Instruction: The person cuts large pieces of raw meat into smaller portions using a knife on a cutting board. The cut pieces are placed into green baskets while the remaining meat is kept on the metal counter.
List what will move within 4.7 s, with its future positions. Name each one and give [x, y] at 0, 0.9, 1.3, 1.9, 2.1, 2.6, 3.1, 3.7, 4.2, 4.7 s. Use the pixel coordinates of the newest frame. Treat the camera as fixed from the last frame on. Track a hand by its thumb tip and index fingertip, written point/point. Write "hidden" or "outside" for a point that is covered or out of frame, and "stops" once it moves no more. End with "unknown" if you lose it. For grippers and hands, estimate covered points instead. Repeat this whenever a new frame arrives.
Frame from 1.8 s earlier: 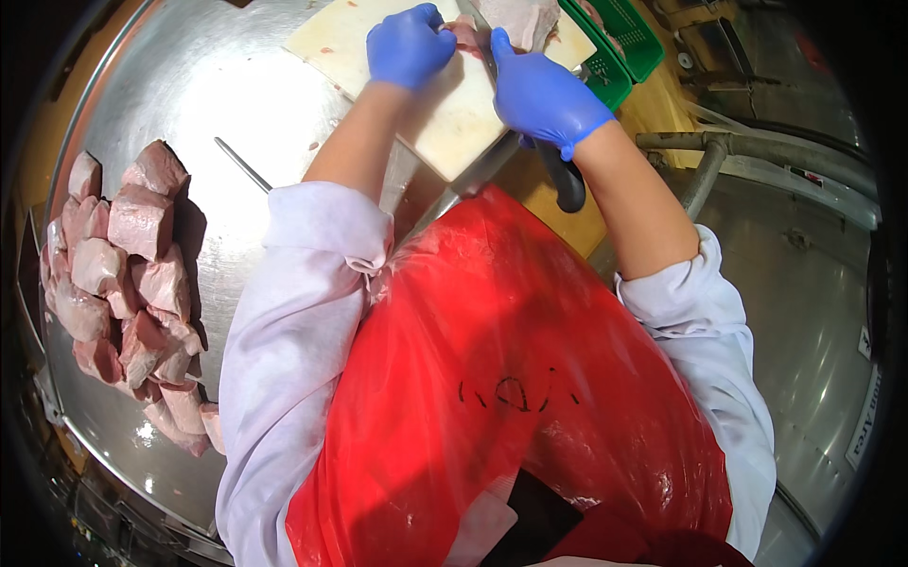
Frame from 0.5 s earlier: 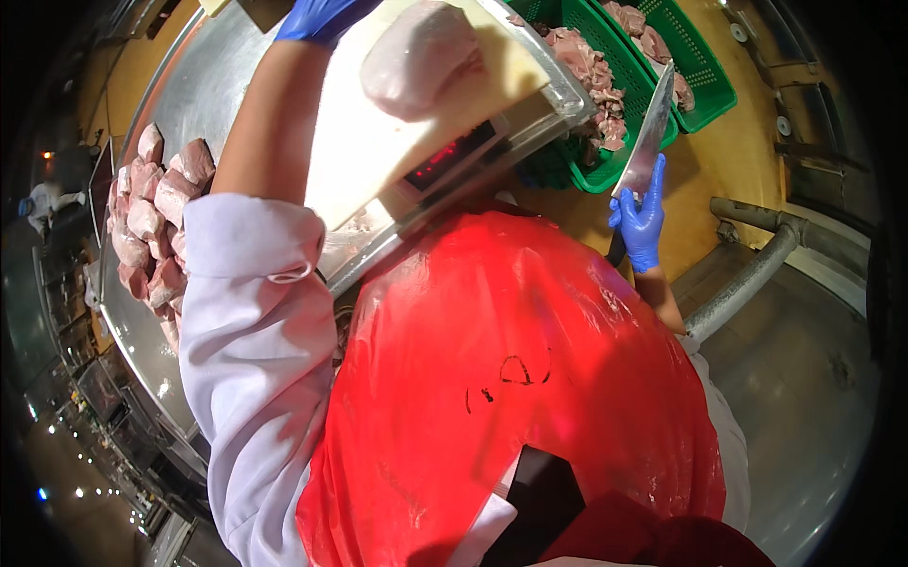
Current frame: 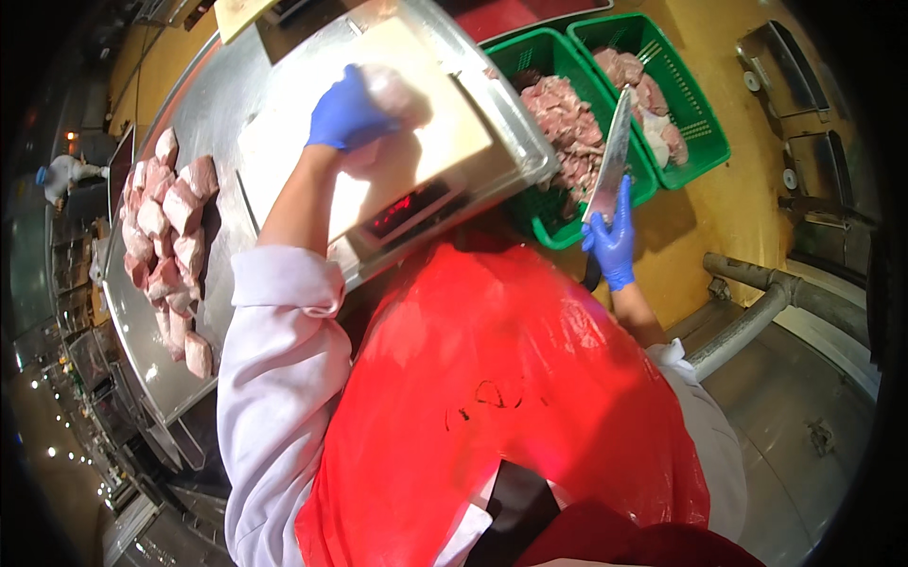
large knife with black handle: [610, 170] [616, 145] [575, 124] [498, 87] [531, 116] [563, 99] [553, 102] [301, 161] [390, 216] [317, 125]
rounded chunk of raw meat: [377, 105] [123, 259] [133, 243] stops
oblong chunk of raw meat: [199, 354] [199, 354] [196, 350] [224, 356] [224, 339] [351, 138] [348, 147] stops
left hand: [401, 123]/[354, 76] [242, 198]/[224, 197] [189, 335]/[193, 338] [221, 354]/[219, 353] [216, 335]/[215, 325] [361, 172]/[328, 119] [328, 187]/[274, 170] [316, 183]/[317, 189] [290, 207]/[291, 209] [264, 199]/[263, 187]
right hand: [592, 214]/[624, 179] [595, 169]/[626, 147] [548, 153]/[585, 116] [476, 173]/[515, 119] [501, 184]/[547, 134] [548, 171]/[587, 118] [536, 171]/[558, 121] [351, 188]/[310, 143] [478, 253]/[414, 217] [310, 131]/[310, 95]

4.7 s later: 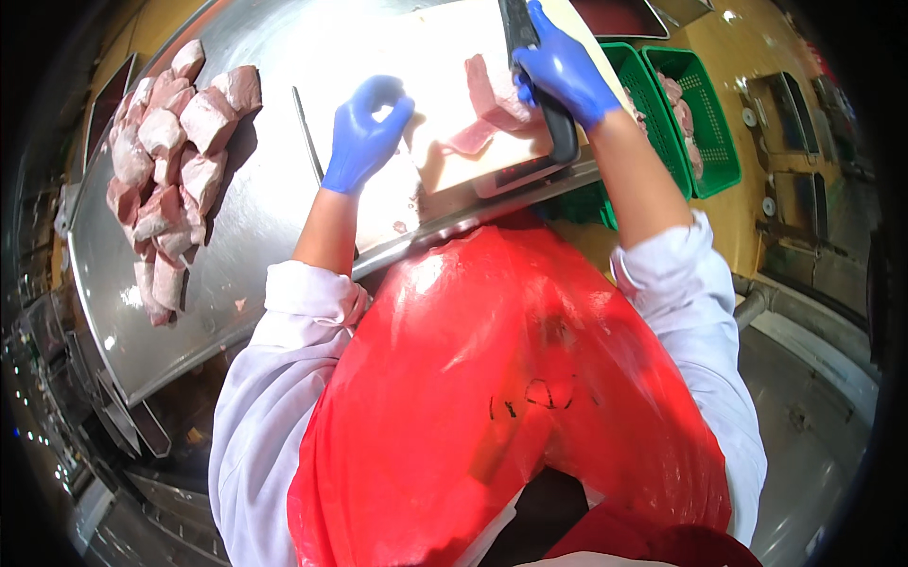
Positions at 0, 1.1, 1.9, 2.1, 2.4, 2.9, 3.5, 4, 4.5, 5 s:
large knife with black handle: [528, 50] [499, 67] [529, 110] [499, 76] [479, 104] [506, 143] [560, 195] [561, 187] [488, 85] [590, 226]
thin strip of trimmed meat: [468, 139] [468, 139] [468, 139] [468, 139] [468, 139] [468, 139] [469, 110] [461, 83] [478, 78] [554, 84]
left hand: [408, 101]/[400, 89] [442, 46]/[437, 41] [483, 75]/[479, 66] [478, 77]/[477, 77] [475, 78]/[473, 78] [443, 75]/[439, 67] [453, 112]/[443, 103] [466, 93]/[465, 67] [465, 80]/[460, 75] [472, 42]/[468, 37]
right hand: [527, 52]/[524, 20] [492, 73]/[520, 37] [535, 138]/[551, 73] [488, 71]/[506, 39] [471, 143]/[496, 95] [534, 223]/[531, 156] [597, 270]/[580, 203] [580, 255]/[591, 188] [486, 136]/[505, 84] [598, 307]/[616, 241]

